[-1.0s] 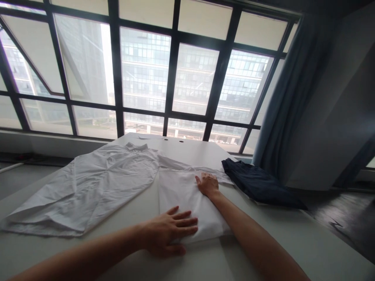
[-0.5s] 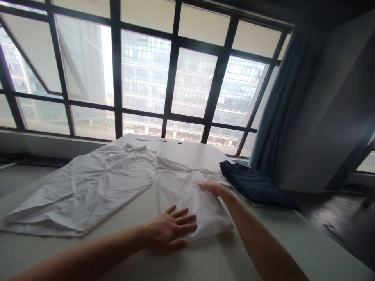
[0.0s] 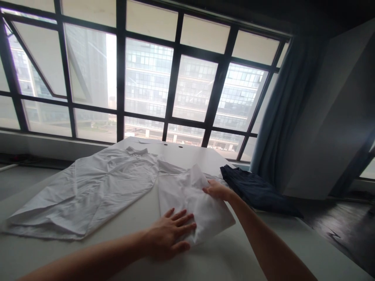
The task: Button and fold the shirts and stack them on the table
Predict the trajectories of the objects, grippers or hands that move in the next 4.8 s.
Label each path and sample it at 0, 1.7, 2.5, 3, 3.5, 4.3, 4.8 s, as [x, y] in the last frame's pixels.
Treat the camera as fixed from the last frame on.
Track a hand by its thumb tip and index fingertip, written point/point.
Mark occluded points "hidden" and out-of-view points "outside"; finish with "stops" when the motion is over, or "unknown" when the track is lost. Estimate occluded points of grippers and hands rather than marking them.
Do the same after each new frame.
folded white shirt: [195, 203] [264, 191] stops
white long-sleeved button-up shirt: [101, 187] [103, 185] [125, 186] [147, 188] [149, 197] [173, 198] [174, 196]
left hand: [192, 249]/[199, 226] [148, 198]/[148, 188] [166, 198]/[162, 198] [190, 203]/[190, 209] [144, 186]/[143, 181] [163, 203]/[156, 206] [139, 186]/[128, 205]
right hand: [203, 186]/[202, 185] [210, 182]/[210, 175] [230, 149]/[228, 144] [212, 167]/[213, 163] [181, 192]/[183, 178] [199, 199]/[204, 203] [223, 193]/[228, 207]

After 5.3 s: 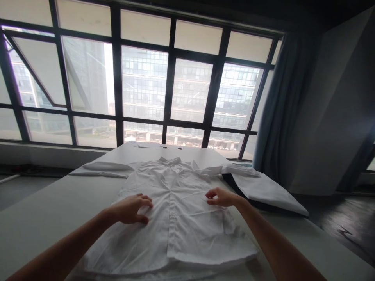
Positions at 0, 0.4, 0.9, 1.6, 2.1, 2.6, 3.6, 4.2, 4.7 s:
white long-sleeved button-up shirt: [172, 202] [173, 218] stops
left hand: [149, 223]/[151, 214] [154, 229]/[151, 234] [164, 195]/[163, 198] [166, 194]/[169, 194] [168, 193]/[168, 195] [173, 192]/[169, 196] stops
right hand: [206, 203]/[206, 198] [207, 223]/[220, 223] [177, 193]/[171, 190] [172, 190]/[173, 188] [173, 190]/[175, 192] [172, 190]/[172, 194] [172, 190]/[171, 194] [171, 193]/[170, 194] [171, 194]/[170, 196]

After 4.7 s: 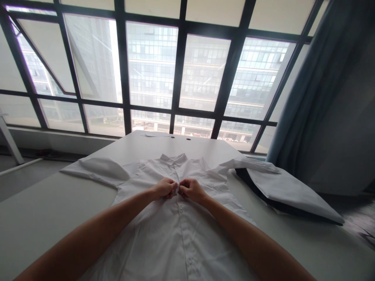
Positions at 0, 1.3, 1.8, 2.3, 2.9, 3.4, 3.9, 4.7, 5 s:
left hand: [182, 185]/[174, 189] [179, 185]/[176, 190] [181, 184]/[175, 190] [178, 184]/[177, 188] [176, 188]/[177, 184] [176, 178]/[174, 175] [180, 170]/[175, 174] [180, 171]/[178, 176] [181, 171]/[179, 176]
right hand: [179, 188]/[178, 190] [177, 186]/[178, 189] [177, 187]/[178, 188] [181, 185]/[180, 190] [179, 185]/[182, 188] [174, 175]/[175, 172] [177, 169]/[179, 172] [178, 172]/[177, 173] [178, 174]/[177, 173]

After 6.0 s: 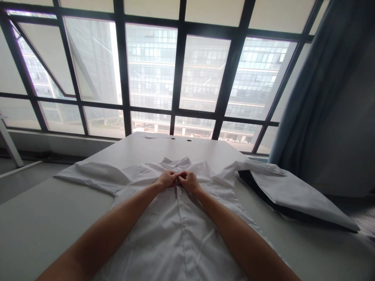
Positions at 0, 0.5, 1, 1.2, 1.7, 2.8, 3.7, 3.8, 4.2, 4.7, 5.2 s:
white long-sleeved button-up shirt: [181, 216] [181, 216] [181, 215] [181, 212] [177, 199] [180, 191] [177, 184] stops
left hand: [181, 174]/[178, 179] [180, 174]/[179, 178] [173, 176]/[168, 171] [173, 176]/[168, 170] [175, 168]/[172, 163] [169, 173]/[168, 167] [181, 181]/[181, 174] [180, 182]/[180, 176] [168, 226]/[167, 216] [168, 224]/[167, 222] [169, 210]/[167, 215]
right hand: [179, 177]/[177, 178] [180, 177]/[179, 179] [188, 176]/[189, 171] [192, 176]/[199, 172] [198, 171]/[203, 166] [194, 174]/[198, 169] [198, 203]/[196, 192] [198, 205]/[196, 193] [196, 217]/[193, 204] [187, 217]/[188, 220] [192, 207]/[192, 212]

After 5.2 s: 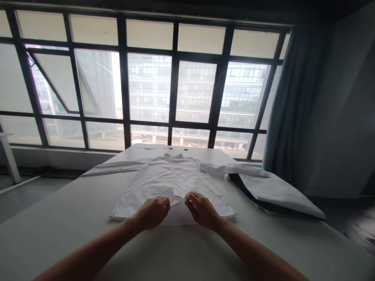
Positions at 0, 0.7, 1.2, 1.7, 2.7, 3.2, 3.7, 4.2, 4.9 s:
white long-sleeved button-up shirt: [174, 186] [174, 186] [176, 189] [175, 190] [176, 201] [177, 199] [176, 196] [176, 200] [178, 200]
left hand: [168, 206]/[167, 210] [171, 211]/[170, 214] [173, 217]/[169, 223] [170, 223]/[173, 205] [157, 205]/[158, 196] unknown
right hand: [187, 201]/[187, 206] [190, 196]/[191, 202] [186, 220]/[188, 223] [189, 216]/[187, 201] [190, 215]/[188, 204] [190, 216]/[188, 203] [191, 216]/[189, 203] [195, 202]/[195, 197] [206, 203]/[212, 209]

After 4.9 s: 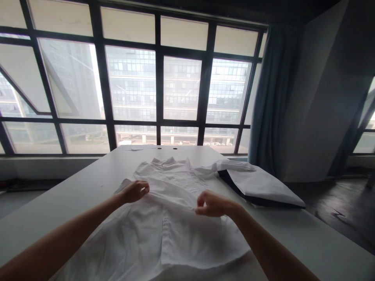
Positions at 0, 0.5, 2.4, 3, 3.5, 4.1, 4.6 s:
left hand: [149, 189]/[147, 194] [140, 182]/[138, 179] unknown
right hand: [193, 207]/[201, 211] [202, 213]/[202, 210] [177, 227]/[175, 200] [177, 231]/[176, 201] unknown

